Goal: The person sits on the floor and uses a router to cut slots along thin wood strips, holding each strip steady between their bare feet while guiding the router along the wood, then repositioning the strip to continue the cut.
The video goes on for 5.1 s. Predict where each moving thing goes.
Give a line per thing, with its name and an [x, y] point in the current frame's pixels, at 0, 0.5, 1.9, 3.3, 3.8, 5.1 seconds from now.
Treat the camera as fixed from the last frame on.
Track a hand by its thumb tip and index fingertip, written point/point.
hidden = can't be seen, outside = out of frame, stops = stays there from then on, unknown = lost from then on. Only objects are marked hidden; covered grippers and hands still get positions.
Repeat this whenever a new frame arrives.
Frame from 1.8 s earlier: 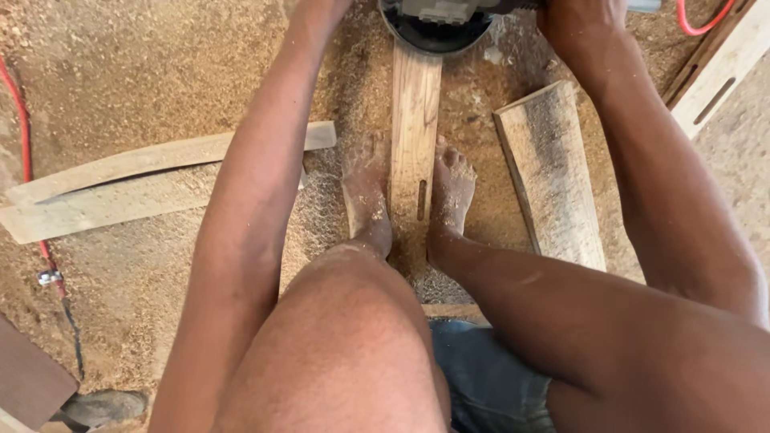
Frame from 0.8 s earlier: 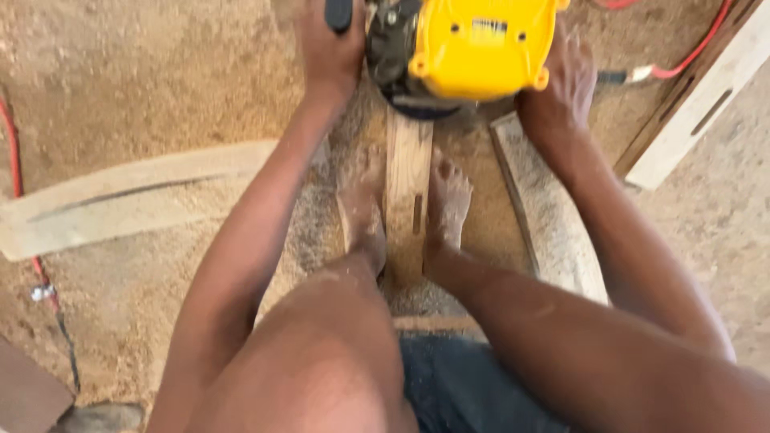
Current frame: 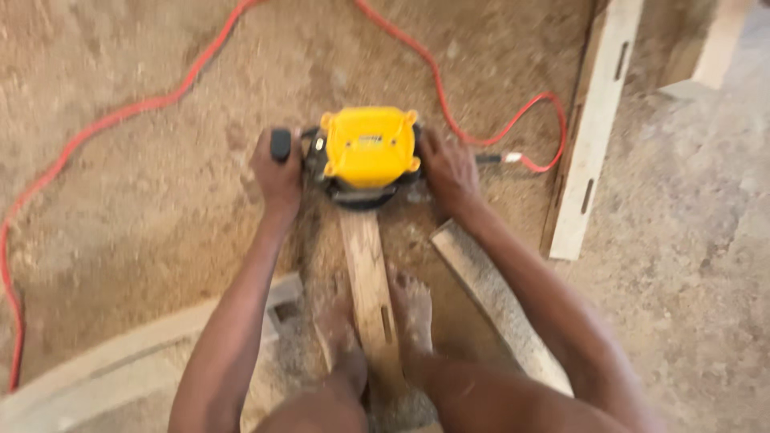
yellow and black router: [365, 154] [399, 138] [441, 113] stops
wide slotted wood plank: [365, 259] [365, 259] [310, 235] [231, 190] [588, 221] hidden
left hand: [297, 132]/[288, 140] [317, 94]/[308, 103] [342, 251]/[295, 227] unknown
right hand: [432, 161]/[423, 137] [443, 172]/[444, 153] [472, 235]/[486, 215] [450, 343]/[477, 290] [589, 413]/[594, 400] [539, 189]/[541, 195]

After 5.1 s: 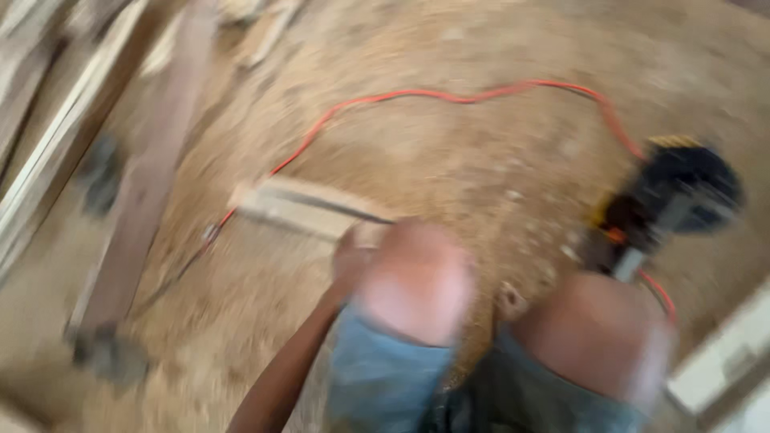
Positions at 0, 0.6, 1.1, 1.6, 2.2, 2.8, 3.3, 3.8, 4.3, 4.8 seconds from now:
yellow and black router: [668, 204] [668, 204] [668, 204] [668, 204] [668, 204] [678, 188] [629, 202] [616, 188] [583, 195] [562, 225]
thin curved wood strip: [337, 196] [337, 196] [361, 185] [516, 170] [558, 201] [548, 194] [541, 202] stops
left hand: [377, 266]/[373, 228] [381, 275]/[389, 231] [427, 198]/[405, 203] [506, 232]/[494, 211] [546, 252]/[532, 219] [548, 225]/[533, 193] [628, 117]/[620, 131] [606, 130]/[588, 154] [530, 176]/[528, 170] [493, 208]/[491, 205]
right hand: [731, 319]/[725, 340] [541, 333]/[542, 346] [504, 344]/[501, 351] [458, 354]/[449, 357] [693, 399]/[697, 390] [625, 256]/[603, 246] [601, 271]/[593, 261] [601, 282]/[613, 290] [603, 282]/[607, 266] [596, 298]/[596, 285]

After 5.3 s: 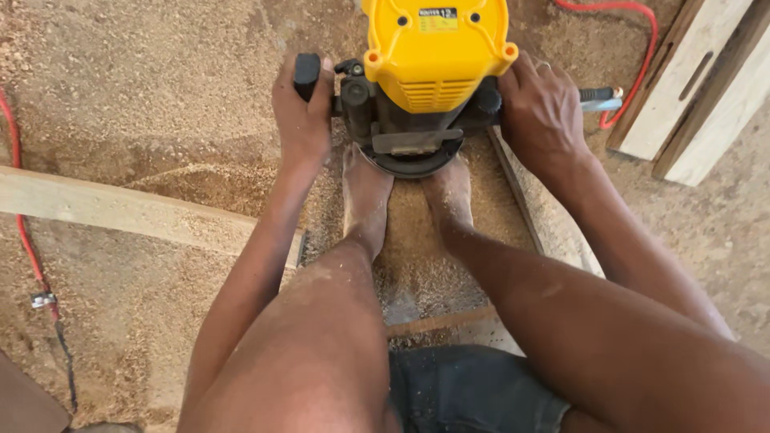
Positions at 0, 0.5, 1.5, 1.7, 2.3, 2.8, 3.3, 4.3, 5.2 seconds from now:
yellow and black router: [421, 78] [418, 89] [417, 95] [417, 95] [418, 104] [420, 109] [427, 99] [436, 64] [428, 86]
left hand: [325, 66]/[322, 67] [329, 56]/[315, 68] [324, 57]/[313, 72] [326, 53]/[316, 67] [326, 64]/[315, 63] [327, 67]/[315, 69] [333, 75]/[326, 88] [347, 54]/[336, 63] [337, 57]/[330, 69]
right hand: [516, 93]/[511, 75] [508, 91]/[504, 67] [508, 90]/[505, 73] [512, 90]/[507, 73] [521, 93]/[509, 74] [524, 99]/[511, 82] [513, 99]/[510, 91] [513, 98]/[512, 78] [521, 95]/[514, 62]

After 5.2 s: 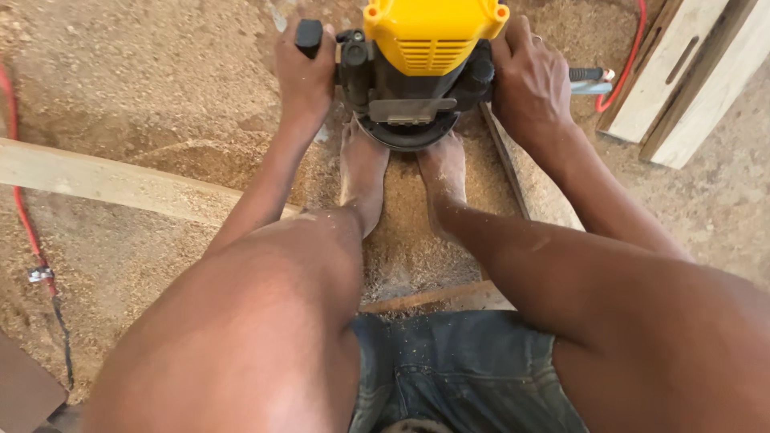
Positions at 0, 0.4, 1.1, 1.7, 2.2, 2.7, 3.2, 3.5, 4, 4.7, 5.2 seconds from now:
yellow and black router: [417, 63] [424, 92] [418, 73] [426, 70] [426, 70] [425, 64] [424, 78] [422, 37] [425, 36] [423, 75] [425, 79]
left hand: [329, 33]/[322, 46] [340, 53]/[326, 54] [337, 25]/[323, 23] [338, 41]/[323, 36] [339, 43]/[326, 47] [339, 37]/[325, 33] [337, 33]/[324, 31] [337, 1]/[328, 17] outside [340, 24]/[324, 22] [341, 22]/[331, 24]
right hand: [510, 74]/[502, 40] [503, 97]/[503, 80] [511, 74]/[503, 54] [510, 93]/[505, 72] [506, 81]/[515, 56] [501, 84]/[498, 53] [499, 80]/[494, 54] [505, 72]/[501, 44] [508, 63]/[504, 34] [497, 78]/[496, 64] [496, 81]/[493, 56]

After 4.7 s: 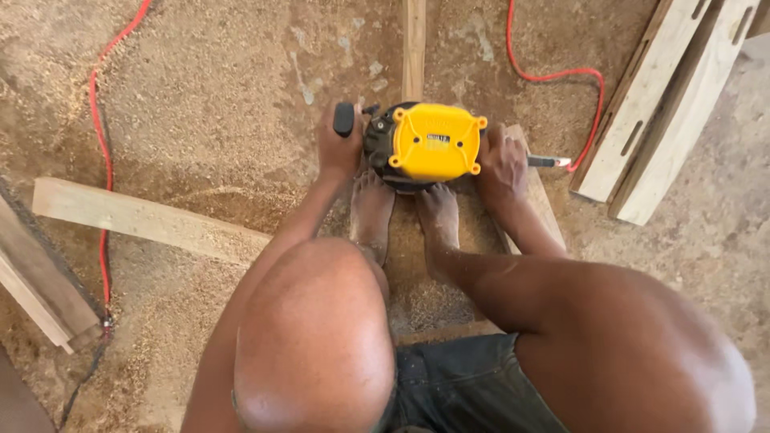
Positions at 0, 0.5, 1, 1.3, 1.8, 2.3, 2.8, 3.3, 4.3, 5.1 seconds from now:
yellow and black router: [425, 144] [426, 148] [429, 145] [428, 107] [432, 100] [432, 102] [432, 102] [430, 99] [434, 86] [432, 114]
left hand: [360, 105]/[347, 103] [361, 104]/[353, 105] [361, 101]/[355, 104] [363, 78]/[351, 88] [363, 68]/[354, 80] [364, 72]/[352, 81] [363, 73]/[352, 80] [364, 65]/[353, 73] [364, 71]/[359, 84] [364, 75]/[355, 85]
right hand: [485, 149]/[484, 138] [484, 151]/[481, 132] [486, 146]/[483, 127] [496, 133]/[490, 111] [496, 125]/[491, 101] [496, 127]/[492, 102] [494, 126]/[491, 102] [495, 121]/[488, 97] [497, 121]/[493, 100] [488, 128]/[486, 111]

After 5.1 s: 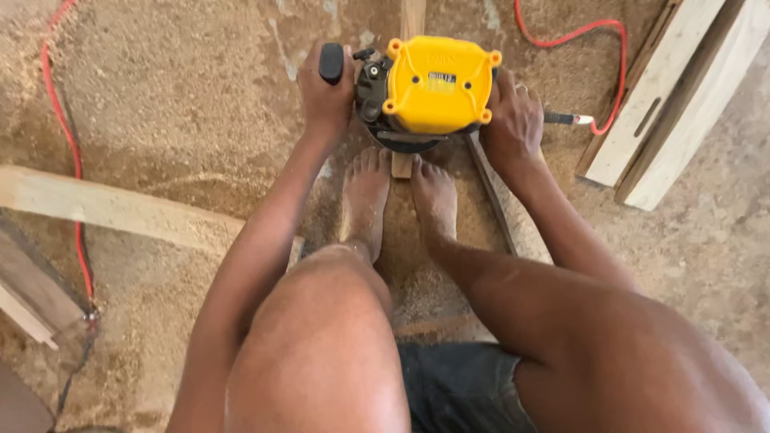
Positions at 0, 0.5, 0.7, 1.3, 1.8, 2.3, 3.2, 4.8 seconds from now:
yellow and black router: [427, 91] [429, 81] [425, 58] [429, 59] [433, 58] [431, 57] [426, 52] [433, 40]
right hand: [489, 107]/[487, 88] [493, 103]/[488, 78] [504, 79]/[498, 52] [499, 87]/[497, 61] [505, 86]/[503, 59] [504, 85]/[500, 51] [512, 71]/[506, 34] [514, 65]/[504, 26]

